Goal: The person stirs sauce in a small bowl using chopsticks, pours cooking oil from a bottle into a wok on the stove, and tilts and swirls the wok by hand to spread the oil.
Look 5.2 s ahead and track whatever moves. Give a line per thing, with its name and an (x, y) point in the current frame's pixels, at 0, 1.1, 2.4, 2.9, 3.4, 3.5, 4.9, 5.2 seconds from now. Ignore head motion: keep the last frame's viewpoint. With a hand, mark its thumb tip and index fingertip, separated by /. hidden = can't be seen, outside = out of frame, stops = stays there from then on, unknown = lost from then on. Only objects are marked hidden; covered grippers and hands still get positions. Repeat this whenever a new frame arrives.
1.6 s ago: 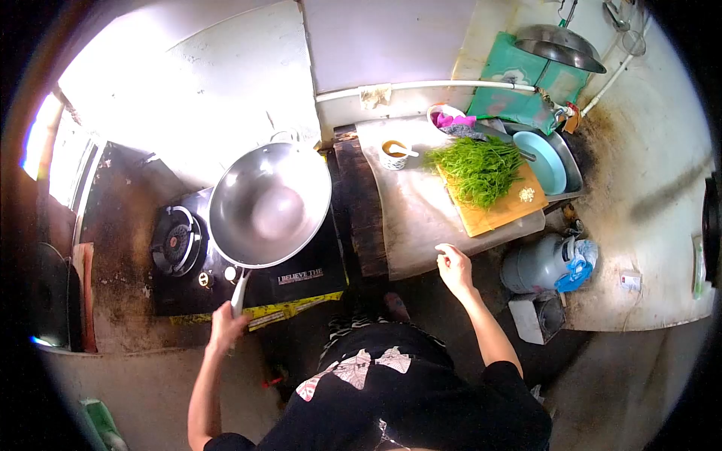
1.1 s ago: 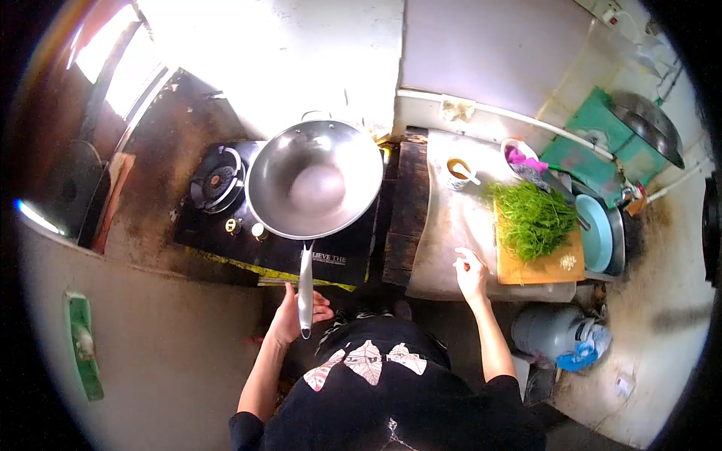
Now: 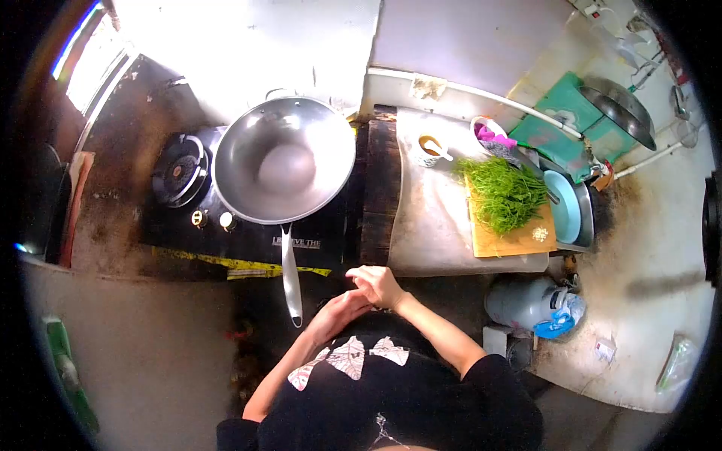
clear cooking oil bottle with yellow cap: hidden (223, 400) (222, 370) (192, 405) (200, 409) (199, 397) (208, 244) (207, 242)
left hand: (348, 290)/(370, 292) (289, 389)/(296, 391) (243, 364)/(244, 364) (230, 392)/(230, 397) (201, 379)/(202, 388) (197, 366)/(199, 376) (220, 198)/(212, 217) (219, 194)/(212, 213)
right hand: (357, 279)/(353, 272) (298, 349)/(299, 351) (285, 350)/(287, 350) (204, 378)/(207, 372) (198, 377)/(188, 362) (200, 371)/(181, 351) (364, 271)/(360, 266) (360, 271)/(357, 266)

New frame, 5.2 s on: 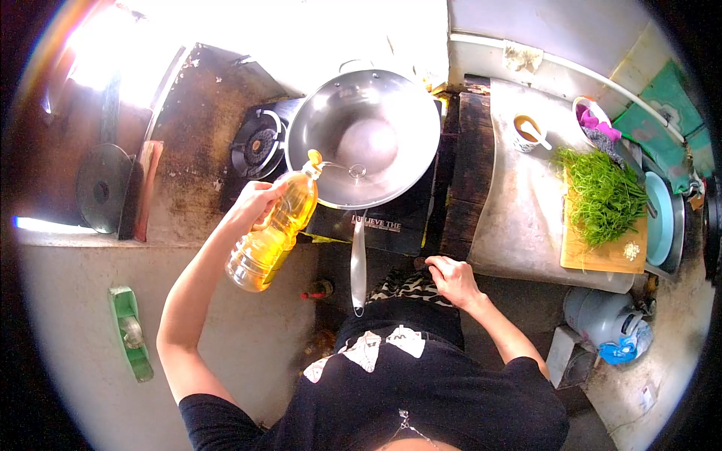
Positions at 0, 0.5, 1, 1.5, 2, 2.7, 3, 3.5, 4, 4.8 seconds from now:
clear cooking oil bottle with yellow cap: (274, 229) (272, 225) (272, 225) (274, 224) (276, 219) (281, 215) (287, 217) (291, 233) (280, 234) (281, 226)
left hand: (285, 183)/(278, 201) (285, 177)/(275, 197) (285, 174)/(274, 194) (288, 173)/(274, 192) (284, 171)/(269, 190) (280, 171)/(268, 191) (278, 181)/(272, 201) (287, 199)/(281, 217) (288, 191)/(285, 212) (289, 186)/(284, 204)

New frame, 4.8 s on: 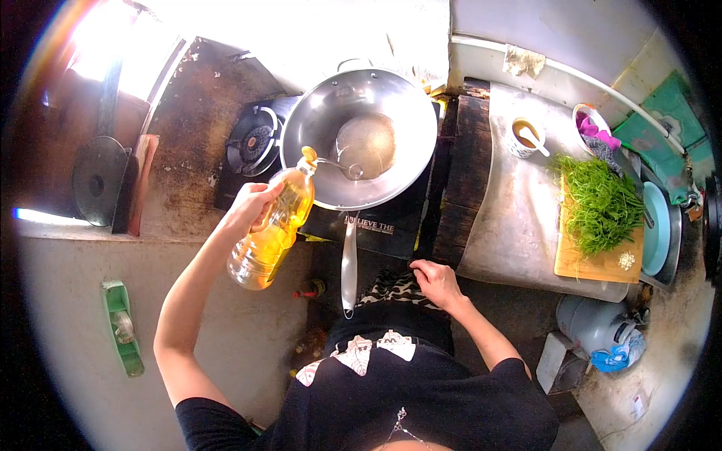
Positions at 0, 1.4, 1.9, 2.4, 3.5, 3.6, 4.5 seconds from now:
clear cooking oil bottle with yellow cap: (273, 225) (274, 279) (256, 339) (276, 327) (307, 318) (304, 319) hidden
left hand: (282, 185)/(276, 203) (275, 273)/(280, 280) (243, 337)/(249, 346) (267, 324)/(272, 331) (313, 322)/(312, 322) (310, 324)/(309, 323) (341, 325)/(341, 319)
right hand: (418, 270)/(415, 266) (251, 279)/(234, 234) (224, 310)/(231, 269) unknown

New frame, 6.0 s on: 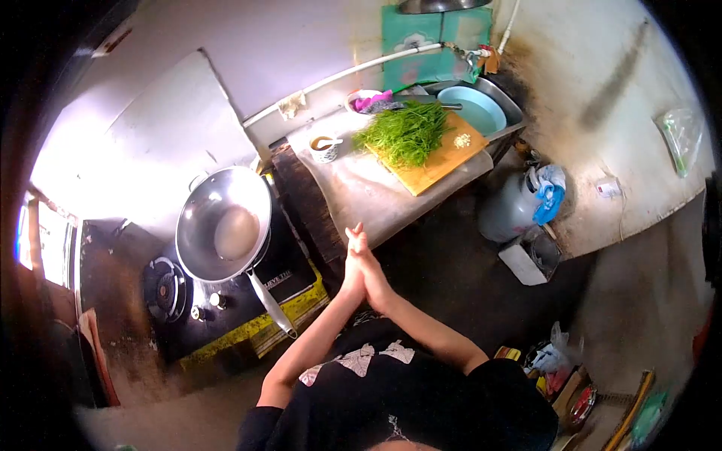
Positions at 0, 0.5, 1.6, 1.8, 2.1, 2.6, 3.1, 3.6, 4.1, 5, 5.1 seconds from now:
steel wok with long handle: (223, 224) (223, 224) (224, 232) (222, 230) (222, 232) (214, 233) (225, 226) (217, 242) (220, 218) (213, 231) (214, 227)
left hand: (358, 240)/(356, 227) (254, 301)/(250, 305) (265, 291)/(264, 294) (264, 294)/(262, 299) (273, 308)/(268, 312) (261, 328)/(260, 330) (239, 320)/(239, 319) (267, 354)/(261, 353) (248, 312)/(249, 312) (254, 320)/(253, 318) (253, 314)/(253, 311)
right hand: (354, 246)/(351, 231) (380, 239)/(371, 238) (395, 279)/(391, 278) (393, 283)/(389, 282) (391, 286)/(386, 284) (389, 281)/(384, 278) (393, 294)/(389, 290) (379, 296)/(375, 291) (388, 292)/(386, 286) (374, 294)/(369, 287) (379, 295)/(375, 288)

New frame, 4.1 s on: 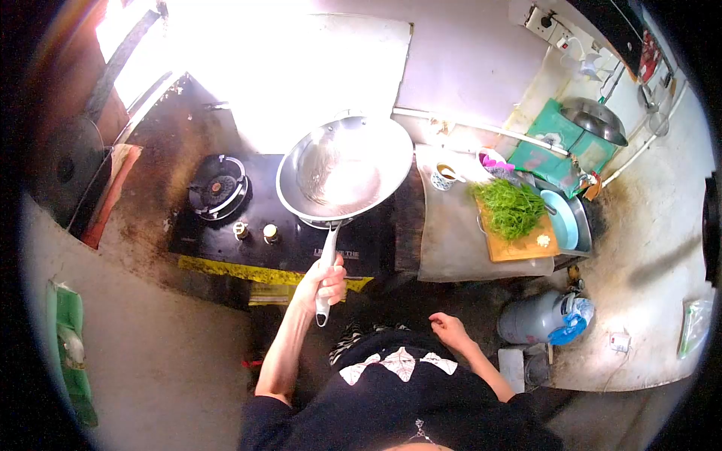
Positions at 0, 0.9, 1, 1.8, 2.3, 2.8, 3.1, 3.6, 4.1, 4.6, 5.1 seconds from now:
steel wok with long handle: (344, 169) (326, 175) (329, 173) (352, 168) stops
left hand: (338, 267)/(334, 267) (330, 277)/(327, 275) (333, 271)/(330, 269) (323, 281)/(344, 286) (473, 325)/(474, 329) (555, 305)/(551, 311) (580, 282)/(583, 287) (605, 261)/(605, 263) (540, 328)/(544, 326) (478, 401)/(480, 411) (434, 434)/(437, 445)
right hand: (433, 324)/(432, 318) (424, 318)/(422, 311) (426, 321)/(425, 313) (430, 351)/(430, 345) (515, 351)/(513, 348) (557, 343)/(554, 342) (566, 328)/(562, 328) (570, 299)/(566, 299) (548, 307)/(543, 309) (506, 334)/(499, 336) (444, 371)/(438, 372)

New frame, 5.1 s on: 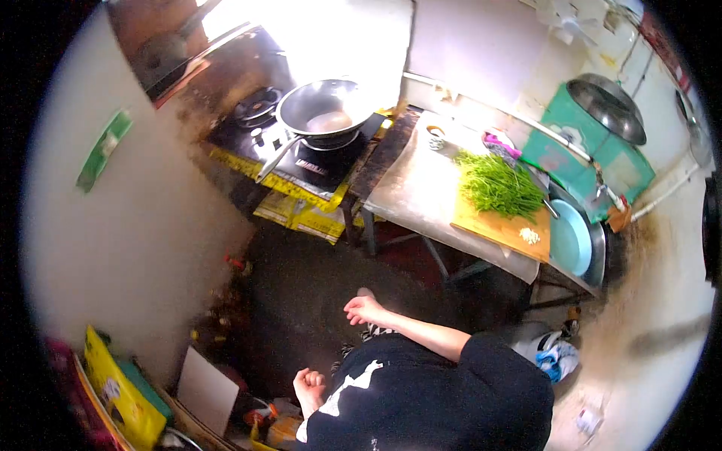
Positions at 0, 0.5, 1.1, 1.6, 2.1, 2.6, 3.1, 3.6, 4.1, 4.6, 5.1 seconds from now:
small stained white rag: (446, 94) (446, 94) (446, 94) (446, 94) (446, 94) (446, 94) (429, 79) (357, 156) (338, 174) (307, 217) hidden
left hand: (305, 367)/(301, 382) (250, 273)/(252, 287) (258, 155)/(275, 167) (287, 157)/(282, 161) (295, 161)/(286, 165) (297, 161)/(298, 162) (299, 158)/(291, 164) (346, 144)/(368, 160) (345, 164)/(357, 182) (322, 207)/(328, 206) (336, 143)/(353, 156)
right hand: (351, 309)/(345, 308) (296, 229)/(293, 234) (288, 169)/(283, 173) (289, 147)/(284, 153) (287, 144)/(286, 152) (443, 94)/(443, 95) (435, 71)/(431, 75) (340, 162)/(343, 160) (345, 162)/(340, 178) (309, 171)/(306, 180) (324, 164)/(341, 149)

